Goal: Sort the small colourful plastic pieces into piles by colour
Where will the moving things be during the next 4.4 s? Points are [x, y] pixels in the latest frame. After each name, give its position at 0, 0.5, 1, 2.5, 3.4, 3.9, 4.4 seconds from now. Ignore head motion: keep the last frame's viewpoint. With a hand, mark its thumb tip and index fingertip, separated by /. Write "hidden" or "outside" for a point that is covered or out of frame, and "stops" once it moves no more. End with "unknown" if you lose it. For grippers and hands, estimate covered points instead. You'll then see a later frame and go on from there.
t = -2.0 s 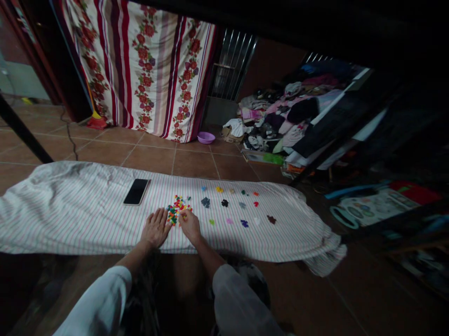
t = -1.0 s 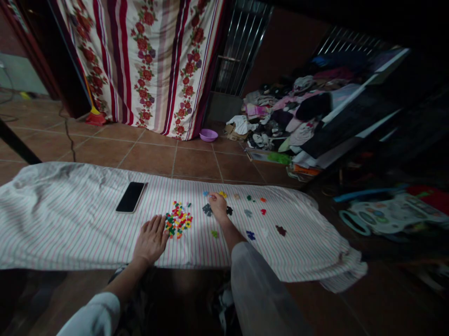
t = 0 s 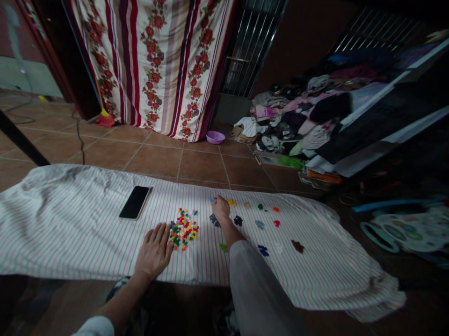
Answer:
small dark green plastic piece: hidden hidden hidden hidden [190, 244] [215, 241] [239, 238]
left hand: [172, 243]/[171, 227] [172, 242]/[171, 226] [171, 243]/[170, 227] [170, 269]/[177, 251] [179, 266]/[181, 245] [184, 252]/[182, 231] [190, 241]/[192, 226]
right hand: [213, 203]/[213, 199] [215, 203]/[213, 199] [192, 225]/[185, 224] [185, 242]/[186, 239] [190, 246]/[188, 243] unknown

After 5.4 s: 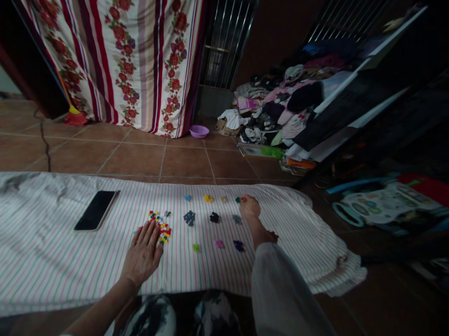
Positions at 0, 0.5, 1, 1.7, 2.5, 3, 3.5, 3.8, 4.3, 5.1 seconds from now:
mixed pile of colourful plastic pieces: [161, 227] [161, 227] [161, 227] [162, 228] [153, 230] [154, 231] [155, 230] [157, 232] [151, 233] [153, 232]
left hand: [161, 246]/[160, 227] [161, 246]/[160, 227] [157, 244]/[158, 227] [155, 236]/[154, 220] [147, 243]/[145, 223] [144, 227]/[149, 218] [146, 217]/[148, 210] [152, 222]/[156, 208] [145, 221]/[150, 210] [145, 232]/[149, 223]
right hand: [245, 201]/[240, 198] [250, 203]/[247, 199] [199, 227]/[193, 221] [170, 224]/[162, 217] [158, 234]/[159, 227] [161, 229]/[152, 225] [171, 221]/[164, 211] [165, 221]/[159, 210] [157, 223]/[150, 212] [151, 241]/[155, 226]

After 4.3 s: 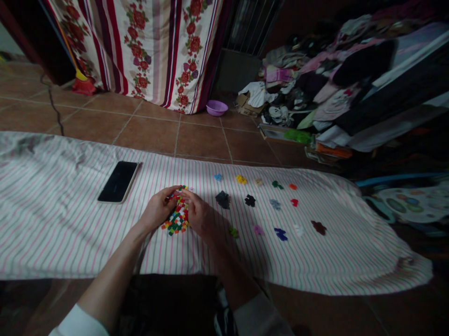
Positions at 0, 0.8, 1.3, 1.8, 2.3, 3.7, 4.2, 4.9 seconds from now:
left hand: [175, 199]/[179, 188] [176, 211]/[180, 202] [174, 202]/[178, 200] [171, 234]/[177, 209] [173, 213]/[179, 200] [167, 210]/[181, 197] [167, 206]/[178, 196] [171, 200]/[178, 194]
right hand: [190, 202]/[181, 190] [184, 222]/[186, 206] [187, 206]/[182, 199] [184, 219]/[183, 206] [192, 208]/[184, 202] [194, 207]/[185, 201] stops

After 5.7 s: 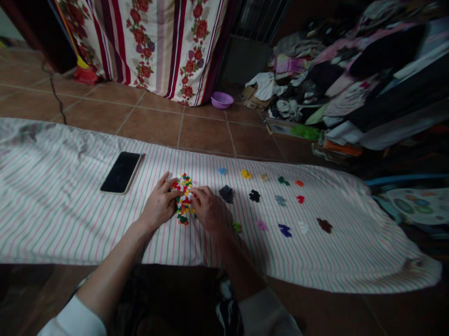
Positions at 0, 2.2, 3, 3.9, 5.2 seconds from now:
small white plastic piece: hidden [195, 189] [202, 195] [280, 195] [305, 223]
right hand: [194, 197]/[189, 191] [199, 194]/[194, 190] [206, 200]/[201, 196] [283, 201]/[277, 194] [315, 231]/[306, 221]

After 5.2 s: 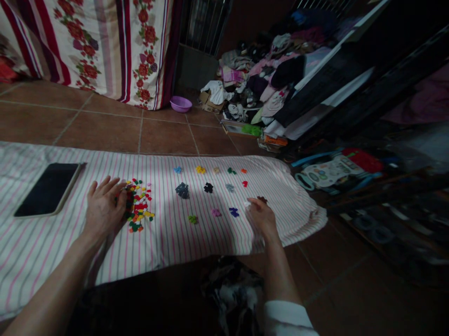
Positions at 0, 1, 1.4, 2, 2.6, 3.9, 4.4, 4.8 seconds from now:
right hand: [253, 206]/[248, 200] [191, 224]/[185, 217] [184, 225]/[178, 222] [181, 227]/[176, 227] [216, 216]/[213, 208] [236, 217]/[235, 208] [228, 217]/[224, 215] [226, 218]/[223, 215]

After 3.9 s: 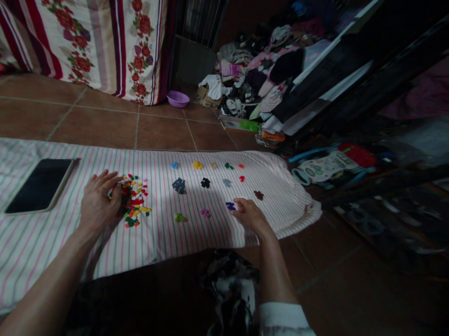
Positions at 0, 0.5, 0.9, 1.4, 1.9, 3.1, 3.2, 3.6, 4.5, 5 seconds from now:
left hand: [121, 186]/[126, 181] [123, 185]/[129, 182] [123, 186]/[129, 181] [122, 186]/[129, 181] [123, 185]/[129, 182] [126, 187]/[133, 182] [125, 187]/[133, 182] [125, 186]/[130, 182] [131, 187]/[136, 181] [130, 186]/[135, 182]
right hand: [234, 211]/[233, 203] [225, 212]/[221, 209] [223, 212]/[220, 210] [232, 200]/[229, 198] [244, 202]/[242, 196] [240, 204]/[238, 202] [241, 204]/[238, 202] [243, 204]/[239, 201] [256, 197]/[252, 190] [254, 197]/[252, 193]

